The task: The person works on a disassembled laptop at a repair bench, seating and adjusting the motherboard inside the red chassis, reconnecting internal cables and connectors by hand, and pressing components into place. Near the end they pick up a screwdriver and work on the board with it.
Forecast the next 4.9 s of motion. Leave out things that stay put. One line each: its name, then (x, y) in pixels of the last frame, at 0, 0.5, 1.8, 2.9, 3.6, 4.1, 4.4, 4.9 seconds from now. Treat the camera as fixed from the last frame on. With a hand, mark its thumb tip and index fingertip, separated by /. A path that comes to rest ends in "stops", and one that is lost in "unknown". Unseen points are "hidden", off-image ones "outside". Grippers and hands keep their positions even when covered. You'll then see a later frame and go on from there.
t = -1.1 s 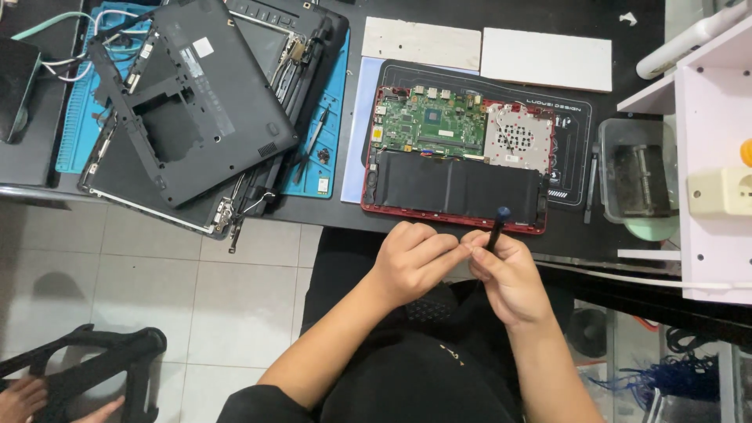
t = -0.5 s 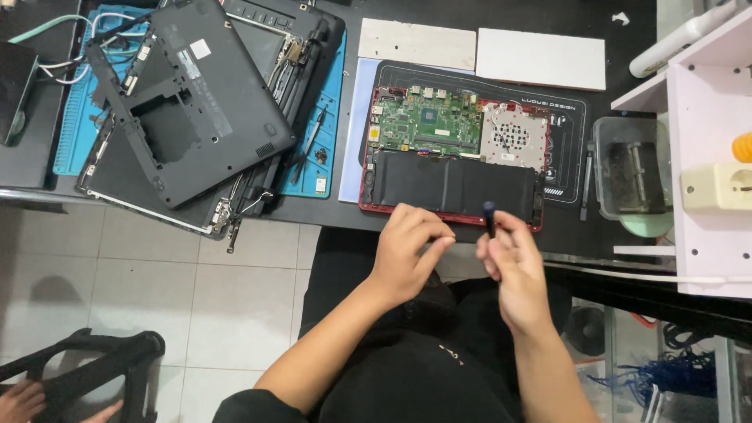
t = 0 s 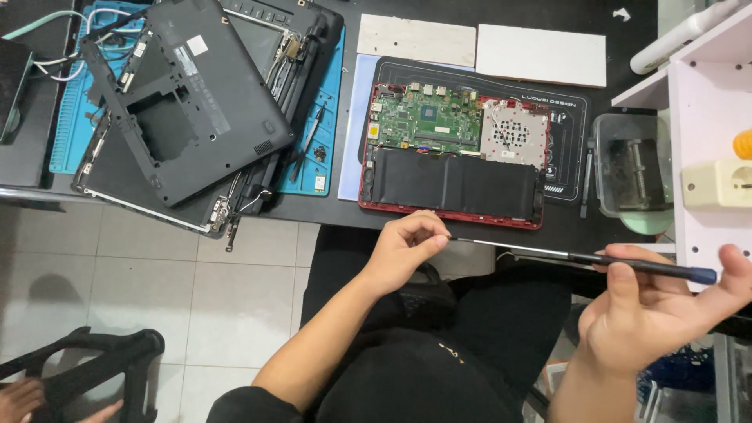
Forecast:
long black screwdriver with blue cap: (593, 260) (580, 258) (574, 251) (553, 243) (534, 242) (554, 234) (551, 230) (550, 150)
left hand: (443, 242)/(444, 241) (445, 244)/(446, 243) (445, 244)/(445, 243) (438, 239)/(438, 237) (452, 255)/(448, 242) (400, 174)/(391, 145) (385, 137)/(368, 100) (394, 137)/(373, 99)
right hand: (611, 261)/(688, 260) (598, 263)/(674, 255) (595, 256)/(665, 245) (594, 237)/(620, 236) (577, 233)/(593, 235) (598, 227)/(609, 230) (596, 221)/(608, 224) (593, 144)/(622, 131)

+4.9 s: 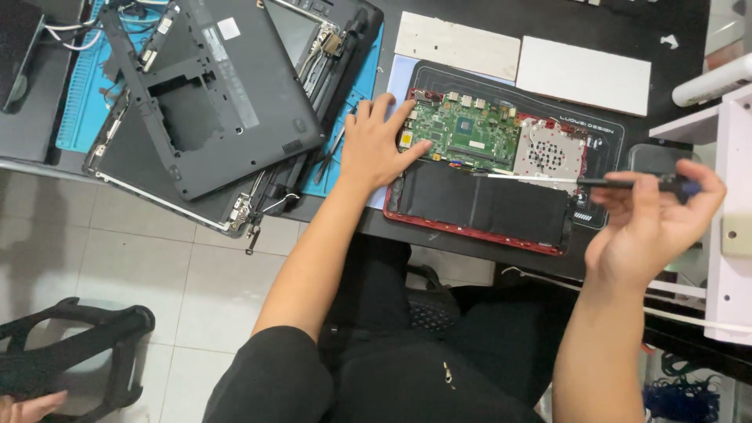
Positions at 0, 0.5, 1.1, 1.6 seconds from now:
long black screwdriver with blue cap: (593, 182) (533, 65) (523, 56) (510, 47)
right hand: (644, 184)/(677, 174) (574, 50)/(606, 31) (558, 37)/(588, 12) (535, 26)/outside

